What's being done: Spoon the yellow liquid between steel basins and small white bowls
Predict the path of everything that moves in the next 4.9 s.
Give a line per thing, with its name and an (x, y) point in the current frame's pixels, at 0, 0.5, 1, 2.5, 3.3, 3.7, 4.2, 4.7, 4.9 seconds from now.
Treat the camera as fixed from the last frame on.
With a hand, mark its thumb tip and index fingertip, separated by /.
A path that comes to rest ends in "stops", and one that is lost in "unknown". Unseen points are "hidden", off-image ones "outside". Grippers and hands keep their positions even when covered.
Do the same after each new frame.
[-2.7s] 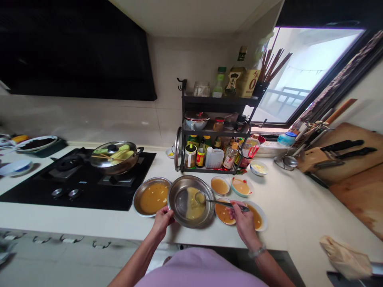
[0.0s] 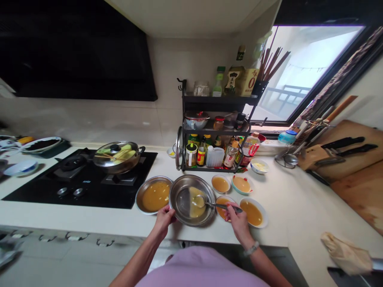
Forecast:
long-handled steel ladle: (218, 206) (221, 207) (235, 201) hidden (224, 199) (253, 192) (265, 192) (260, 187) (250, 188)
right hand: (228, 204)/(226, 204) (232, 206)/(231, 206) (247, 203)/(247, 202) unknown

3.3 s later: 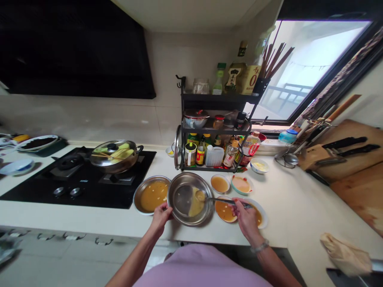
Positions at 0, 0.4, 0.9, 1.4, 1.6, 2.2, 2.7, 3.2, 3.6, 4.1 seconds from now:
large steel basin: (190, 199) (190, 199) (191, 199) (191, 198) (191, 199) (190, 200) (189, 203) (189, 207) (185, 205) (185, 204)
long-handled steel ladle: (223, 200) (253, 193) (264, 193) (260, 188) (250, 189) (214, 201) (216, 208) (222, 210) (228, 209) (238, 205)
left hand: (175, 208)/(168, 212) (175, 208)/(168, 212) (175, 208)/(168, 212) (175, 207)/(169, 211) (175, 207)/(169, 211) (174, 208)/(167, 212) (173, 211)/(166, 215) (172, 215)/(165, 218) stops
right hand: (235, 199)/(234, 199) (264, 193)/(264, 194) (272, 192)/(273, 194) (264, 198)/(262, 194) (259, 198)/(255, 193) (224, 208)/(218, 205) (223, 209)/(220, 208) (233, 210)/(232, 209) (241, 209)/(239, 208) (252, 205)/(251, 205)

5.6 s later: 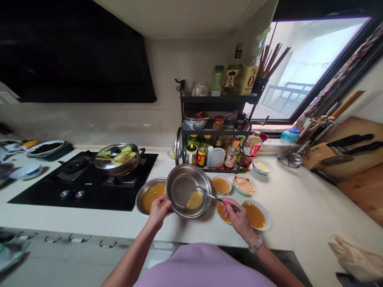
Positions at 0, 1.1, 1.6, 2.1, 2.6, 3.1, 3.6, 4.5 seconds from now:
large steel basin: (189, 191) (191, 189) (191, 188) (192, 189) (196, 190) (195, 191) (194, 193) (196, 194)
long-handled steel ladle: (217, 199) (257, 188) (267, 188) (259, 191) (224, 200) (228, 202) (263, 194) (242, 201)
left hand: (175, 200)/(167, 205) (178, 198)/(172, 202) (178, 196)/(174, 200) (179, 197)/(174, 201) (182, 196)/(173, 202) (180, 199)/(173, 203) (180, 201)/(174, 205) (181, 203)/(173, 208)
right hand: (226, 203)/(223, 201) (270, 188)/(269, 189) (274, 198)/(271, 194) (274, 196)/(272, 195) (232, 207)/(228, 204) (243, 201)/(241, 202) (277, 196)/(276, 197) (257, 208)/(252, 204)

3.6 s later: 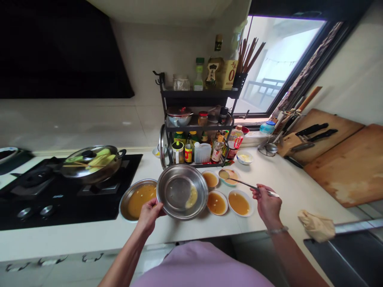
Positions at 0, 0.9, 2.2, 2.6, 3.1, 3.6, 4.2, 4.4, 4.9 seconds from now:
large steel basin: (182, 191) (183, 193) (185, 192) (186, 191) (189, 191) (186, 190) (183, 194) (182, 194) (182, 200)
long-handled steel ladle: (247, 184) (228, 193) (258, 206) (269, 212) (244, 203) (214, 208) (233, 203) (244, 205) (240, 207)
left hand: (167, 201)/(161, 207) (169, 203)/(160, 210) (171, 202)/(161, 208) (172, 200)/(164, 206) (174, 200)/(165, 206) (173, 201)/(165, 207) (169, 204)/(160, 211) (168, 205)/(158, 211) (166, 213)/(163, 216)
right hand: (258, 184)/(257, 185) (241, 198)/(237, 194) (274, 206)/(271, 206) (281, 221)/(277, 216) (260, 216)/(254, 211) (225, 212)/(221, 210) (248, 204)/(246, 204) (256, 208)/(252, 207) (251, 219)/(245, 214)

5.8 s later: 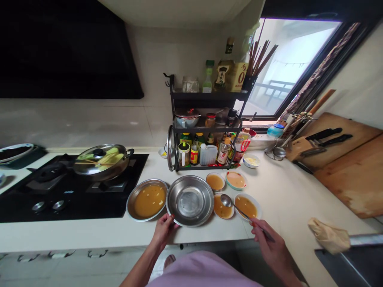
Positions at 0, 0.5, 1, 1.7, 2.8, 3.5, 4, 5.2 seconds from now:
long-handled steel ladle: (245, 215) (236, 217) (233, 221) (243, 226) (217, 228) (237, 229) (241, 227) (235, 233)
left hand: (175, 213)/(172, 221) (175, 225)/(176, 229) (172, 229)/(172, 233) (173, 225)/(165, 230) (170, 218)/(169, 222) (173, 216)/(173, 222) stops
right hand: (254, 227)/(250, 222) (246, 234)/(244, 227) (245, 245)/(243, 235) (259, 232)/(262, 229) (224, 244)/(221, 235) (250, 234)/(252, 229) (255, 232)/(260, 229) (245, 239)/(248, 233)

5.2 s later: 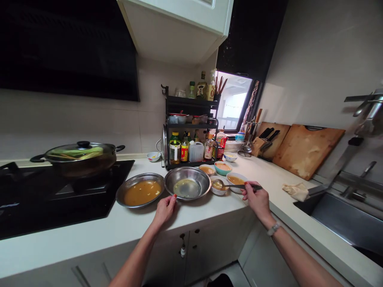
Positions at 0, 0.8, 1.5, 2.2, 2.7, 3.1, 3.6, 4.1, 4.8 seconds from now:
long-handled steel ladle: (236, 186) (228, 176) (233, 186) (242, 182) (221, 177) (228, 179) (236, 187) (240, 180) (222, 177)
right hand: (244, 181)/(245, 183) (238, 170)/(239, 173) (239, 186)/(238, 185) (252, 177)/(254, 179) (229, 174)/(229, 175) (237, 182)/(234, 181) (245, 181)/(246, 185) (250, 175)/(252, 177) (231, 182)/(228, 180)

